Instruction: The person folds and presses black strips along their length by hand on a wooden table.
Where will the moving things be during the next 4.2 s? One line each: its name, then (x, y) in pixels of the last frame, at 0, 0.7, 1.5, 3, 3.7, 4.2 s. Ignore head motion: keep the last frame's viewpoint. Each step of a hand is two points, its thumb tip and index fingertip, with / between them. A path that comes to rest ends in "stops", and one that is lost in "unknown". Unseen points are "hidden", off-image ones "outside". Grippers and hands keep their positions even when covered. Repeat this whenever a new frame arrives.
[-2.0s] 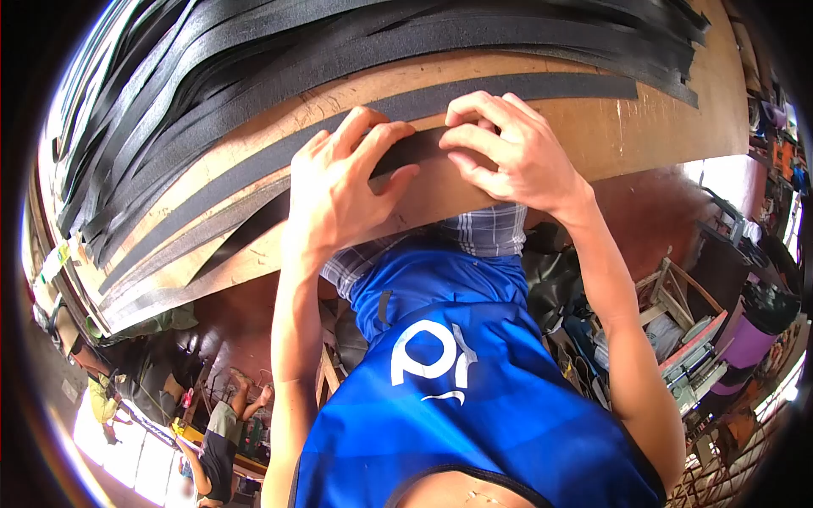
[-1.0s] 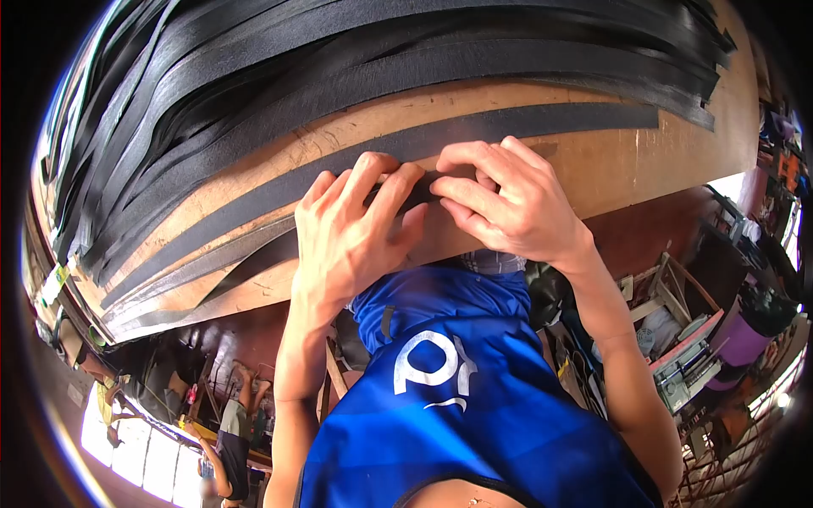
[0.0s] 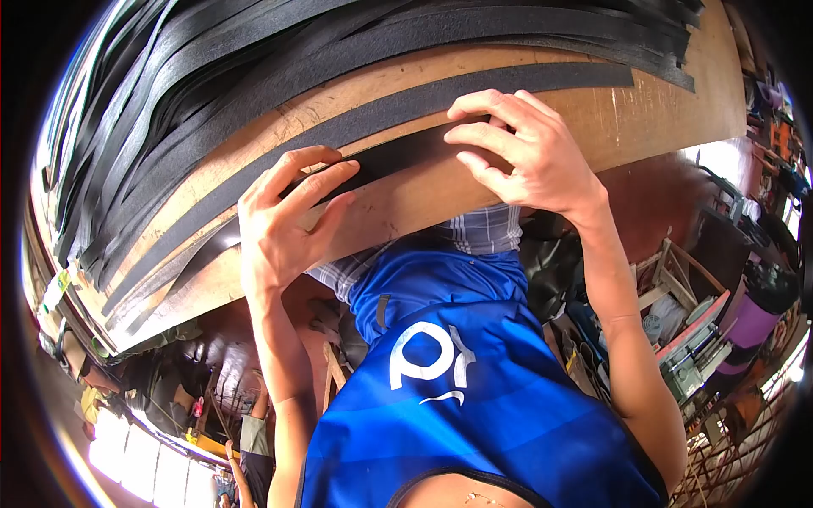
left hand: (347, 197)/(352, 166) (345, 202)/(357, 172) (344, 202)/(353, 168) (358, 195)/(360, 160) (342, 206)/(353, 181) (340, 214)/(355, 183)
right hand: (467, 154)/(463, 139) (449, 162)/(444, 151) (427, 170)/(422, 157) (417, 171)/(404, 152) (450, 167)/(437, 151) (451, 168)/(442, 152)

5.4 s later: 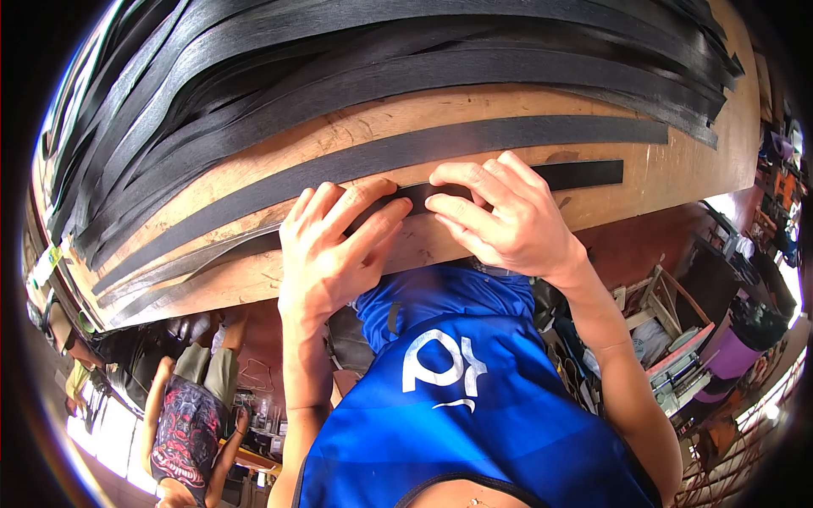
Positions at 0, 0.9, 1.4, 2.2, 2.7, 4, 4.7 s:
long black strip: (414, 199) (411, 199) (411, 191) (302, 195) (249, 234) (329, 179) (329, 179)
left hand: (384, 227)/(402, 205) (391, 223)/(401, 205) (388, 223)/(398, 206) (398, 219)/(398, 208) outside/(373, 486) outside/(433, 501) (539, 310)/(552, 293)
right hand: (449, 214)/(437, 201) (434, 221)/(424, 199) (433, 215)/(421, 200) (396, 490)/(327, 481) (470, 475)/(410, 458) (421, 505)/outside (318, 425)/(307, 416)

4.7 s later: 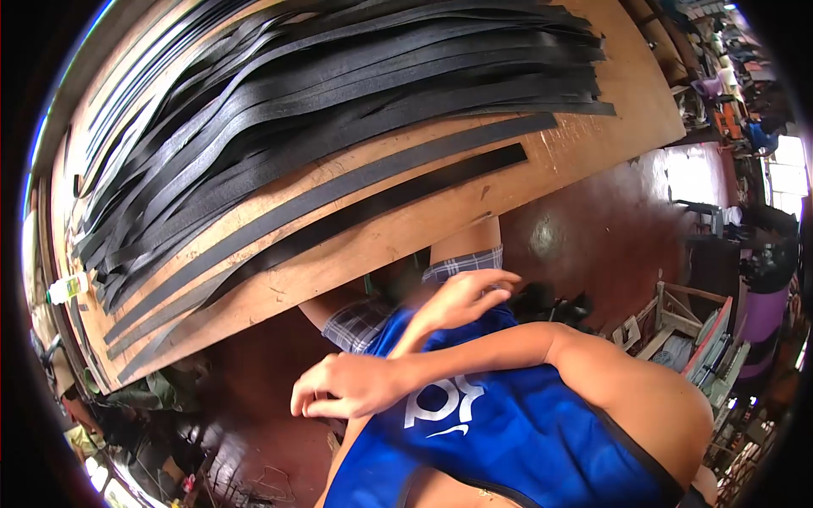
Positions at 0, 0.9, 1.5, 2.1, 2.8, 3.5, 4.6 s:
long black strip: (343, 218) (343, 218) (356, 215) (321, 242) (324, 255) (321, 252) (231, 304)
left hand: (506, 294)/(515, 279) (470, 335)/(474, 297) (336, 239)/(332, 202) (327, 262)/(314, 221) (307, 277)/(297, 248) (305, 274)/(294, 252) (302, 280)/(289, 249)
right hand: (311, 415)/(302, 412) (426, 190)/(420, 164) (392, 218)/(386, 186) (343, 251)/(325, 216) (358, 284)/(348, 255) (357, 258)/(350, 233) (302, 368)/(264, 333)

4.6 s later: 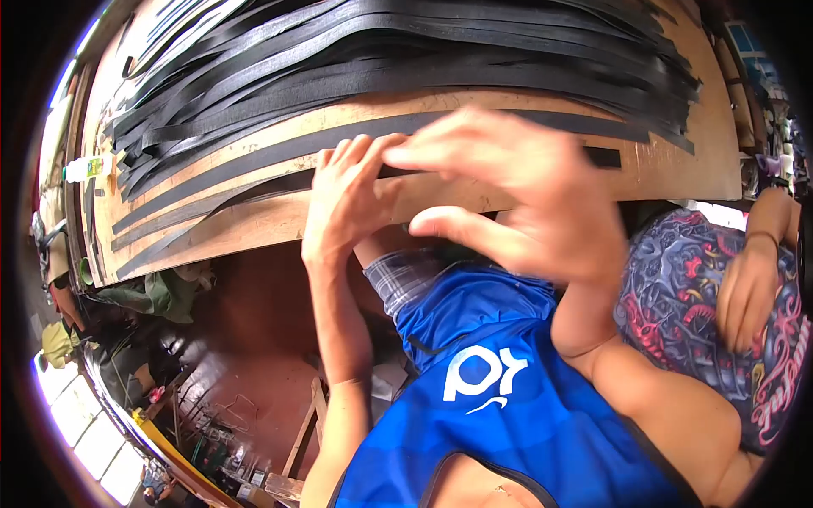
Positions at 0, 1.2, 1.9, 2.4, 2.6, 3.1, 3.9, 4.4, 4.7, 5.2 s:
long black strip: (299, 182) (526, 110) (495, 125) (459, 132) (458, 136) (476, 140) (483, 150) (517, 150) (516, 151) (509, 153)
left hand: (393, 182)/(398, 137) (648, 325)/(672, 305) (464, 163)/(478, 150) (429, 155)/(437, 112) (430, 162)/(436, 120) (446, 165)/(446, 128) (439, 162)/(443, 123) (435, 170)/(442, 128) (434, 168)/(441, 128) (444, 166)/(449, 124)
right hand: (427, 229)/(400, 156) (642, 89)/(638, 80) (572, 133)/(571, 119) (540, 149)/(532, 114) (542, 146)/(537, 121) (566, 152)/(562, 128) (572, 155)/(572, 131) (612, 155)/(611, 135) (609, 156)/(607, 132) (586, 158)/(590, 137)

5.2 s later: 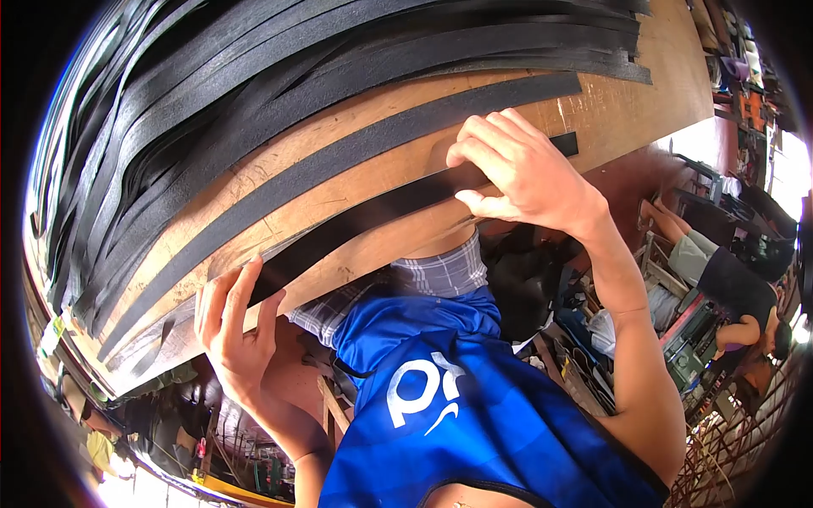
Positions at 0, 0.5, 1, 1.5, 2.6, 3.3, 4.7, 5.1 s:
long black strip: (349, 224) (345, 223) (344, 223) (344, 223) (379, 208) (341, 227) (316, 265) (316, 264)
left hand: (276, 292)/(254, 258) (277, 291)/(257, 257) (278, 289)/(258, 257) (275, 288)/(254, 255) (272, 293)/(254, 258) (282, 290)/(257, 259) (313, 301)/(281, 259) (301, 304)/(279, 264)
right hand: (464, 193)/(465, 165) (462, 195)/(463, 161) (451, 173)/(467, 161) (466, 165)/(471, 156) (526, 162)/(535, 139) (521, 145)/(526, 133) (373, 225)/(352, 198) (376, 227)/(370, 199)

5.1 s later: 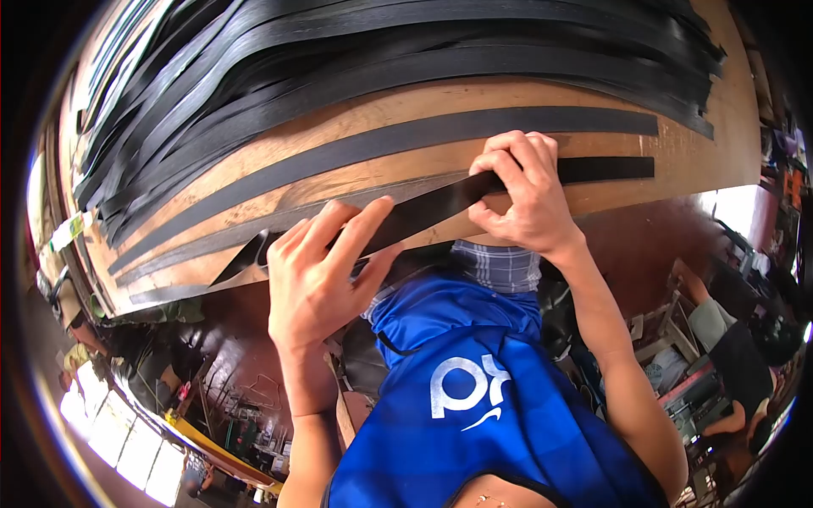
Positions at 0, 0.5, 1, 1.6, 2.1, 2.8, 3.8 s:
long black strip: (409, 217) (417, 208) (423, 222) (423, 203) (421, 201) (416, 200) (478, 218)
left hand: (386, 251)/(384, 201) (385, 241)/(388, 191) (406, 257)/(407, 200) (381, 237)/(387, 191) (375, 232)/(385, 191) (382, 232)/(392, 187) (473, 256)/(482, 206)
right hand: (473, 199)/(480, 170) (487, 204)/(489, 173) (483, 205)/(497, 173) (501, 200)/(497, 169) (501, 204)/(494, 172) (490, 203)/(481, 186) (480, 197)/(484, 168)

